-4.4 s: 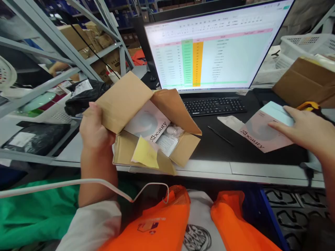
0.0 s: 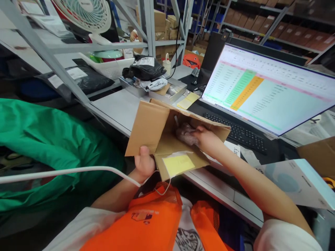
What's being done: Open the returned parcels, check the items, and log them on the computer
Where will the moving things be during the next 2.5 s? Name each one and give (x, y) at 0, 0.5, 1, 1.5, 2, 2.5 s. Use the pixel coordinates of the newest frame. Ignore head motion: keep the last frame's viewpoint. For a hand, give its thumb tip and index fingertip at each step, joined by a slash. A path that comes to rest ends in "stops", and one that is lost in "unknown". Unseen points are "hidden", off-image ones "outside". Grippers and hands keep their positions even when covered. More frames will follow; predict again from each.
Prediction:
brown cardboard shipping box: (173, 139) (159, 108) (156, 102) stops
bubble-wrapped small item: (186, 135) (253, 132) (233, 146) (240, 147) (207, 114) (204, 120)
white plastic sachet: hidden (236, 114) (229, 156) stops
white plastic sachet: hidden hidden (227, 157) (235, 158) stops
left hand: (143, 146)/(140, 129) (114, 111)/(123, 105) (148, 119)/(155, 120) (228, 150)/(243, 140) (211, 119)/(203, 109) (203, 124)/(204, 114)
right hand: (200, 139)/(190, 136) (261, 140)/(257, 133) (240, 155)/(239, 157) (239, 153)/(236, 157) (244, 151)/(243, 144) (273, 157)/(270, 149)

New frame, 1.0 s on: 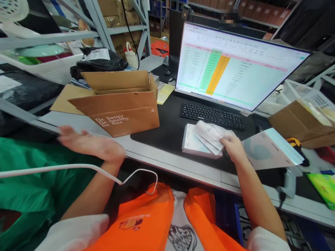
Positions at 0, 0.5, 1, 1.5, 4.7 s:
pale blue beauty product box: (270, 149) (270, 149) (270, 149) (270, 149) (208, 98)
bubble-wrapped small item: (212, 131) (221, 131) (189, 104) (187, 110) (174, 117)
white plastic sachet: (205, 145) (172, 157) stops
left hand: (112, 124)/(124, 123) (209, 136)/(220, 123) (187, 108)/(177, 100) (180, 116)/(180, 105) (204, 95)/(199, 89)
right hand: (220, 139)/(220, 140) (218, 137)/(217, 141) (223, 134)/(222, 126) (247, 134)/(244, 127) unknown

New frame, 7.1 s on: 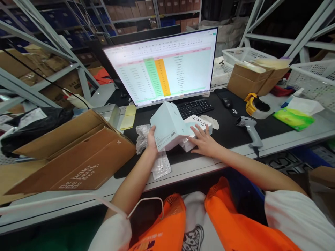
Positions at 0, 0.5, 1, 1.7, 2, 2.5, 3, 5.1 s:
pale blue beauty product box: (169, 126) (162, 134) (169, 136) (171, 137) (171, 138) (171, 138) (172, 135) hidden
pale blue beauty product box: (196, 130) (202, 131) (200, 129) (202, 134) (202, 134) (202, 134) (202, 134) hidden
grey barcode scanner: (250, 130) (250, 130) (250, 130) (250, 127) (266, 127) (253, 134) (248, 122) (244, 136)
left hand: (156, 125)/(163, 124) (149, 134)/(150, 127) (161, 133)/(160, 129) (164, 132)/(163, 131) (163, 133)/(162, 131) (162, 133)/(162, 131) (160, 130)/(168, 129) (124, 179)/(126, 174)
right hand: (192, 148)/(185, 136) (211, 128)/(210, 118) (211, 130)/(211, 120) (245, 128)/(254, 131) (252, 128)/(259, 129) (246, 148)/(242, 141) (241, 124)/(243, 126) (210, 164)/(206, 161)

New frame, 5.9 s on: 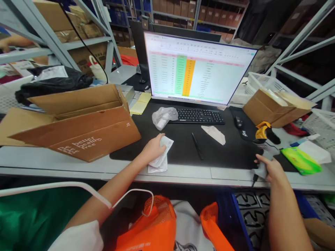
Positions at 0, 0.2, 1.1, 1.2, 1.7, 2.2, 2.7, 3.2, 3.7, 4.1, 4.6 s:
white plastic sachet: (163, 149) (176, 150) (183, 152) stops
grey barcode scanner: (264, 159) (263, 166) (257, 148) (257, 146) (256, 150) stops
left hand: (164, 145)/(164, 133) (179, 148)/(179, 133) (164, 121)/(159, 109) (162, 121)/(156, 108) (159, 121)/(152, 110) (158, 121)/(153, 114) (158, 121)/(155, 117) (158, 122)/(157, 117) (160, 122)/(158, 119) (160, 123)/(159, 119) (161, 124)/(156, 116)
right hand: (255, 155)/(260, 157) (254, 164)/(251, 163) unknown

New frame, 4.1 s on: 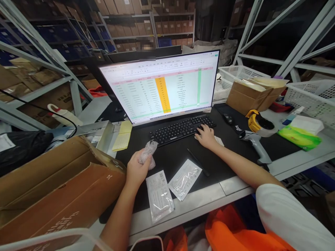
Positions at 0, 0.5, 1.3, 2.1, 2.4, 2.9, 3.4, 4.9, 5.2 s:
bubble-wrapped small item: (149, 153) (150, 152) (172, 174) hidden hidden hidden hidden hidden hidden
white plastic sachet: (185, 179) (185, 179) (185, 179) (185, 179) (185, 179) (185, 179) (185, 179) (174, 166) (174, 163)
white plastic sachet: (160, 196) (160, 196) (160, 196) (160, 196) (160, 196) (160, 196) (161, 197) (176, 176) (175, 170)
left hand: (150, 155)/(147, 150) (151, 155)/(144, 147) (173, 176)/(171, 171) (173, 172)/(174, 162) (172, 173)/(173, 164) (169, 181)/(166, 165) (162, 184)/(161, 173) (167, 164)/(167, 158) (170, 164)/(170, 159)
right hand: (197, 134)/(197, 129) (196, 134)/(197, 129) (171, 180)/(167, 163) (301, 98)/(281, 100) (203, 132)/(202, 128) (199, 132)/(200, 127) (194, 136)/(192, 132) (182, 165)/(180, 162) (201, 133)/(199, 133)

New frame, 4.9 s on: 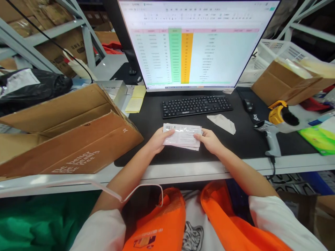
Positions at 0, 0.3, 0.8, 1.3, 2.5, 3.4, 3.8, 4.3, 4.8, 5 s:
white plastic sachet: (184, 144) (184, 138) (181, 141) (178, 139) (179, 140) (181, 143) stops
left hand: (177, 130)/(176, 127) (180, 132)/(179, 129) (176, 135)/(177, 135) (170, 133)/(169, 124) (169, 132)/(169, 123) (179, 130)/(178, 121) (187, 119)/(181, 109) stops
right hand: (192, 135)/(189, 133) (216, 112)/(213, 112) (244, 105)/(249, 99) stops

